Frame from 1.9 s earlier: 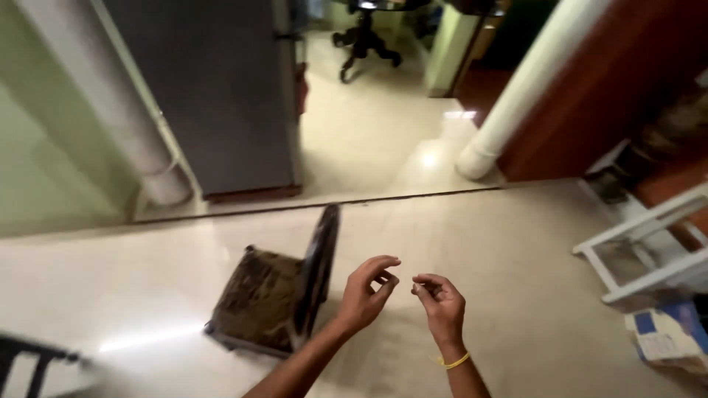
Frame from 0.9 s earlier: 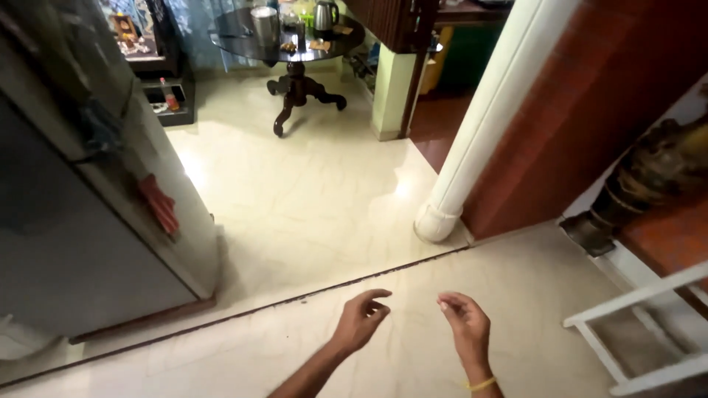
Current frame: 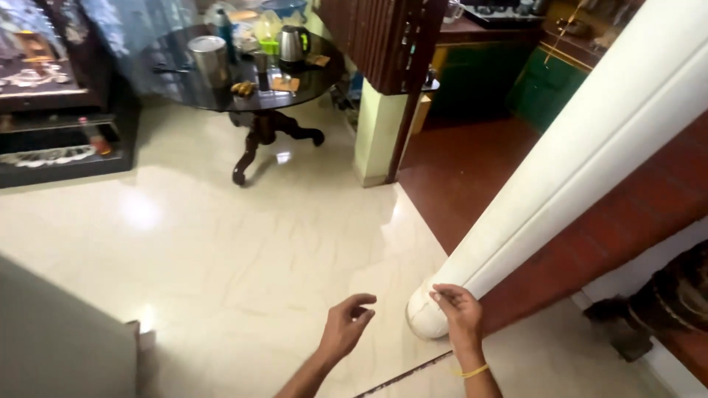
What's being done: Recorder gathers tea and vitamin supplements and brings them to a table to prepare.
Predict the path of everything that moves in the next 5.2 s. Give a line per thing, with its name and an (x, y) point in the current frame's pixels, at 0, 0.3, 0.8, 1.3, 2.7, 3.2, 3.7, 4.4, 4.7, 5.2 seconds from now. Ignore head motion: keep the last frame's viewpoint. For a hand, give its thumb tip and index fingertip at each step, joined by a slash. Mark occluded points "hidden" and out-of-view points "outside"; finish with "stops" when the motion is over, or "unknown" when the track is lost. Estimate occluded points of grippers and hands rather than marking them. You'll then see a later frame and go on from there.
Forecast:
left hand: (371, 314)/(373, 301) (382, 234)/(383, 227) (412, 157)/(413, 154) (453, 114)/(455, 112) (560, 60)/(562, 59) (591, 53)/(591, 53) (614, 47)/(614, 47) (654, 35)/(655, 33) (669, 36)/(670, 34) (684, 41)/(684, 40)
right hand: (437, 299)/(439, 290) (442, 229)/(445, 225) (461, 146)/(464, 141) (489, 111)/(492, 107) (574, 70)/(578, 69) (604, 61)/(606, 60) (632, 52)/(634, 51) (667, 38)/(671, 38) (684, 37)/(688, 37) (692, 31)/(694, 31)

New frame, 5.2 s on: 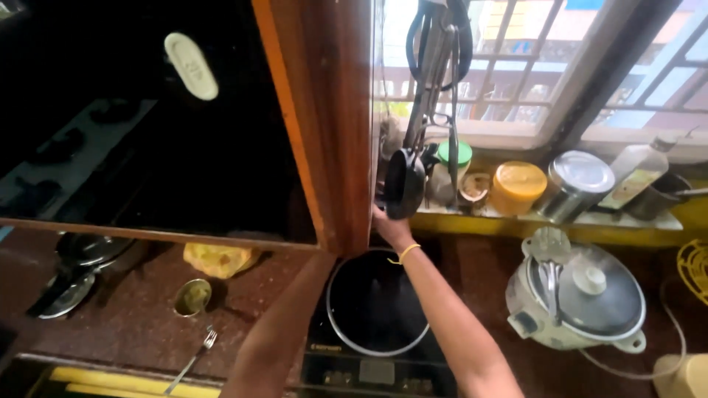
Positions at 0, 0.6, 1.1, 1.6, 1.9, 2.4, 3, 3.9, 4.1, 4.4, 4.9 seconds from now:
small yellow and white supplement bottle: hidden hidden hidden (334, 303) (225, 391) outside hidden hidden hidden hidden hidden
left hand: (370, 207)/(364, 191) (347, 201)/(352, 185) (356, 239)/(347, 235) (323, 320)/(301, 284) outside/(175, 372) outside unknown
right hand: (370, 199)/(372, 188) (365, 202)/(375, 183) (384, 240)/(399, 221) (360, 301)/(356, 282) outside/(247, 364) outside unknown

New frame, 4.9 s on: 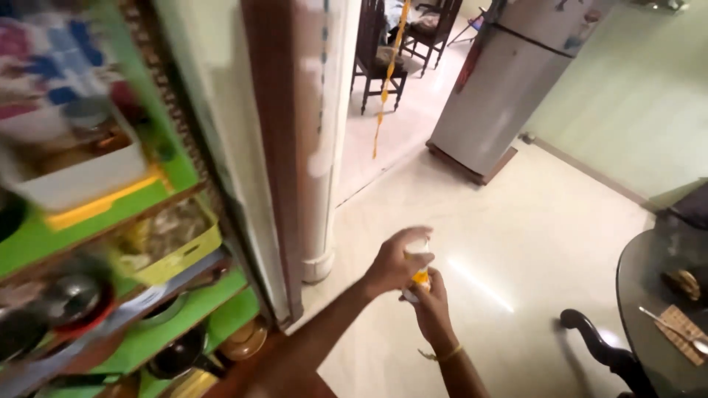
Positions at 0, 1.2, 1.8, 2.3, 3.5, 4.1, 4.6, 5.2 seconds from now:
small yellow and white supplement bottle: (418, 273) (436, 69) (432, 29) (433, 9) outside outside outside outside
left hand: (429, 254)/(428, 230) (434, 63)/(430, 55) (433, 23)/(429, 17) (435, 2)/outside outside outside outside outside
right hand: (411, 282)/(413, 270) (439, 83)/(435, 82) (434, 43)/(432, 43) (433, 22)/(432, 24) outside outside outside outside

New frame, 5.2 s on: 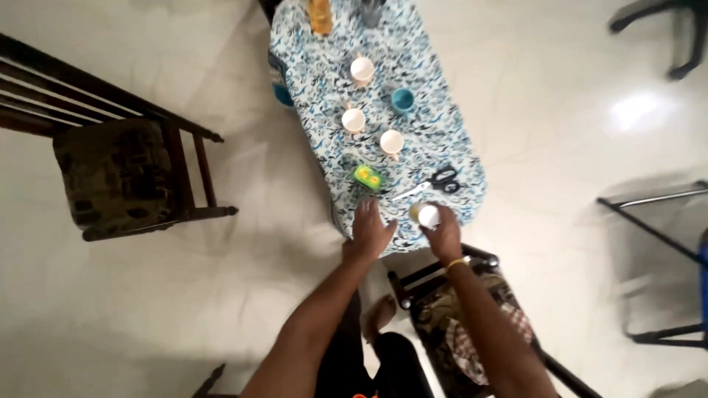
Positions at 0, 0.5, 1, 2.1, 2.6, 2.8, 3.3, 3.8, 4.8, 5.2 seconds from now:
small yellow and white supplement bottle: (425, 214) (411, 166) stops
green tea box: (368, 178) (369, 174) (378, 184) (496, 311) (502, 315) (490, 281) (444, 206) (406, 173) (392, 213) (397, 227)
silver foil pouch: hidden hidden hidden hidden (488, 288) (472, 266) (428, 206) (400, 151) (362, 160) (374, 159)
left hand: (396, 219)/(375, 195) (376, 190)/(364, 163) (386, 198)/(368, 168) (504, 340)/(515, 289) (504, 306)/(525, 293) (485, 285)/(490, 255) (426, 217)/(435, 193) (384, 139)/(384, 129) (350, 170)/(349, 161) (363, 172)/(364, 164)
right hand: (418, 226)/(429, 202) (408, 177)/(417, 157) (405, 201)/(435, 174) (478, 325)/(503, 257) (481, 329)/(506, 258) (468, 307)/(493, 236) (426, 240)/(450, 180) (399, 200)/(425, 145) (385, 224)/(401, 211) (383, 245)/(411, 229)

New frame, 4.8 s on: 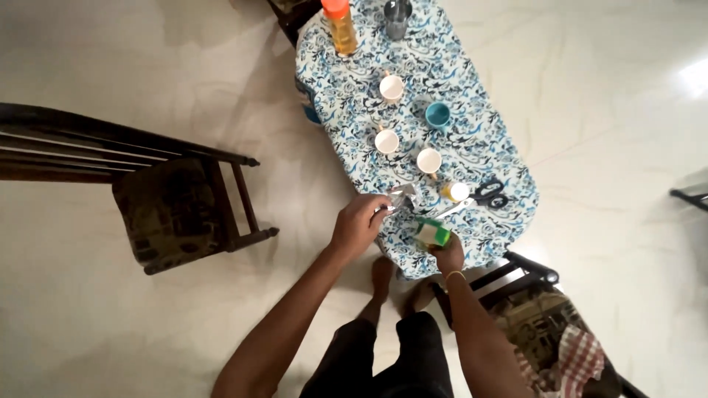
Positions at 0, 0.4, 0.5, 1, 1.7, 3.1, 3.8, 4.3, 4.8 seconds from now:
green tea box: (433, 234) (438, 247) (438, 247) stops
silver foil pouch: (398, 200) (411, 202) (418, 203) (451, 218) (494, 228) (448, 214) (440, 219) (436, 227) (440, 211)
left hand: (387, 211)/(385, 203) (401, 216)/(401, 208) (405, 217)/(404, 208) (429, 230)/(431, 217) (509, 255)/(501, 222) (439, 218)/(435, 213) (437, 203)/(432, 210) (434, 202)/(441, 204) (430, 232)/(425, 192)
right hand: (426, 247)/(443, 232) (426, 267)/(454, 248) (428, 268)/(460, 245) (448, 238)/(478, 212) (503, 234)/(510, 223) (462, 232)/(459, 226) (429, 252)/(434, 233) (451, 239)/(440, 230) (452, 228)/(463, 213)

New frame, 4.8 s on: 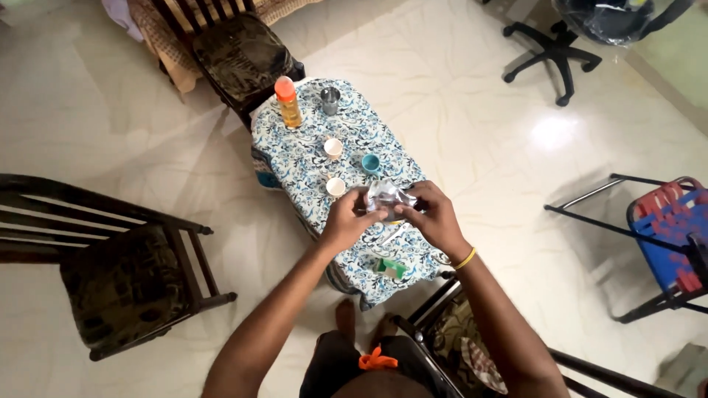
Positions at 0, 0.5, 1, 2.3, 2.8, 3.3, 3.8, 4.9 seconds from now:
silver foil pouch: (388, 201) (394, 189) (386, 196) (339, 182) (313, 168) (306, 168) (301, 168) (311, 168)
black-handled scissors: (396, 231) (396, 231) (416, 212) (457, 221) (365, 183) (298, 214) (296, 207) (278, 237)
left hand: (384, 215)/(376, 192) (391, 197)/(385, 182) (384, 200)/(374, 194) (337, 191)/(329, 184) (310, 183)/(296, 167) (299, 183)/(285, 162) (294, 180)/(283, 163) (307, 183)/(299, 170)
right hand: (398, 210)/(402, 199) (443, 198)/(442, 191) (429, 223)/(422, 219) (480, 228)/(472, 221) (437, 180)/(422, 143) (403, 190)/(386, 142) (397, 182)/(379, 146) (364, 216)/(350, 168)

